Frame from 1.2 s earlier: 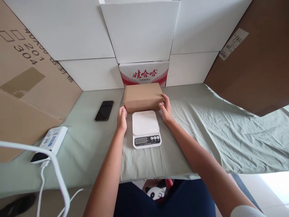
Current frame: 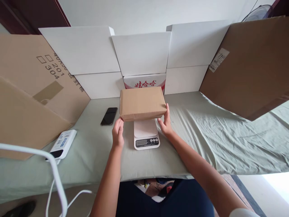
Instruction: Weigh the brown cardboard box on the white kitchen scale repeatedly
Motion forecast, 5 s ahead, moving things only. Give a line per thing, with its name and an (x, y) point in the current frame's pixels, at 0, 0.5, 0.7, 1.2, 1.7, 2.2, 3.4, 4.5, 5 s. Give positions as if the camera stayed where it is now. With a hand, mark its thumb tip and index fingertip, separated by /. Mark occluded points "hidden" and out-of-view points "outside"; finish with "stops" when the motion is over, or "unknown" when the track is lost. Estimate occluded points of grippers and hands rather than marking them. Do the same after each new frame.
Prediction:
small brown cardboard box: (143, 104) (146, 117) stops
left hand: (122, 126)/(122, 117) (121, 141)/(124, 129) (121, 140)/(124, 129) (120, 139)/(123, 128) (120, 139)/(121, 128) (118, 139)/(121, 127) (119, 138)/(120, 127) (117, 137)/(119, 126) unknown
right hand: (158, 119)/(166, 104) (164, 129)/(169, 115) (164, 129)/(168, 115) (164, 128)/(167, 114) (167, 127)/(171, 113) (168, 126)/(170, 112) (170, 124)/(170, 112) (171, 122)/(169, 112) unknown

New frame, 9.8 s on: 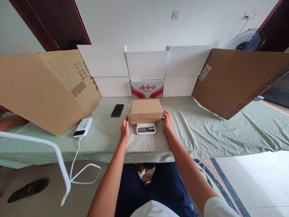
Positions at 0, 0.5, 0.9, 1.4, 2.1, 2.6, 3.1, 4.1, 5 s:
small brown cardboard box: (146, 111) (146, 111) (146, 111) (146, 111) (145, 101) (144, 102) (145, 103) (146, 101) (146, 111)
right hand: (166, 113)/(163, 111) (166, 114)/(164, 111) (167, 114)/(164, 112) (165, 116)/(165, 110) (156, 104)/(158, 99) (155, 105)/(157, 100) (156, 106)/(159, 101) (156, 111)/(162, 102) (157, 119)/(162, 110)

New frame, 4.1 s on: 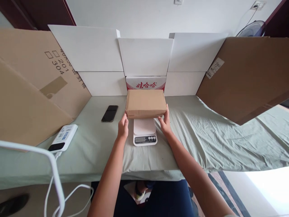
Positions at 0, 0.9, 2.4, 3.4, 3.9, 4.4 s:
small brown cardboard box: (145, 103) (145, 117) (145, 117) (146, 102) (144, 104) (144, 105)
left hand: (126, 119)/(127, 111) (121, 135)/(125, 125) (121, 135)/(124, 124) (123, 116)/(126, 110) (125, 112)/(129, 110) (119, 111)/(122, 107)
right hand: (158, 117)/(166, 105) (160, 128)/(166, 115) (167, 126)/(169, 115) (163, 112)/(165, 102) (158, 110)/(160, 102) (159, 110)/(163, 102)

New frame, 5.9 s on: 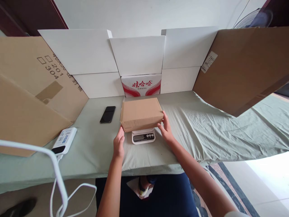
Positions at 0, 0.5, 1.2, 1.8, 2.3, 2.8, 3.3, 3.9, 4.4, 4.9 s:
small brown cardboard box: (142, 114) (141, 114) (141, 114) (141, 114) (141, 114) (141, 114) (141, 114) (141, 106) (140, 101) (141, 103)
left hand: (123, 135)/(122, 125) (116, 135)/(112, 124) (119, 134)/(117, 124) (114, 135)/(113, 125) (116, 134)/(116, 124) (119, 133)/(119, 124) (121, 133)/(121, 124) (122, 125)/(122, 117) (126, 113)/(126, 109) (117, 112)/(120, 108)
right hand: (158, 123)/(161, 111) (174, 117)/(180, 107) (166, 119)/(169, 108) (168, 118)/(168, 110) (166, 119)/(164, 111) (164, 119)/(163, 111) (163, 119)/(163, 111) (160, 114)/(162, 103) (153, 110)/(156, 99) (160, 107)/(165, 99)

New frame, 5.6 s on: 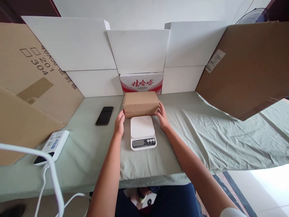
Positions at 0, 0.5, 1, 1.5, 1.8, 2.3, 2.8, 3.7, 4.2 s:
small brown cardboard box: (141, 104) (142, 106) (144, 118) stops
left hand: (124, 114)/(124, 109) (121, 126)/(120, 116) (122, 140)/(121, 129) stops
right hand: (155, 112)/(158, 101) (159, 121)/(164, 107) (163, 134)/(167, 119) (162, 134)/(166, 118) (162, 133)/(166, 118) (166, 130)/(171, 116) (165, 127)/(169, 114) (167, 125)/(170, 114) (167, 125)/(168, 114)

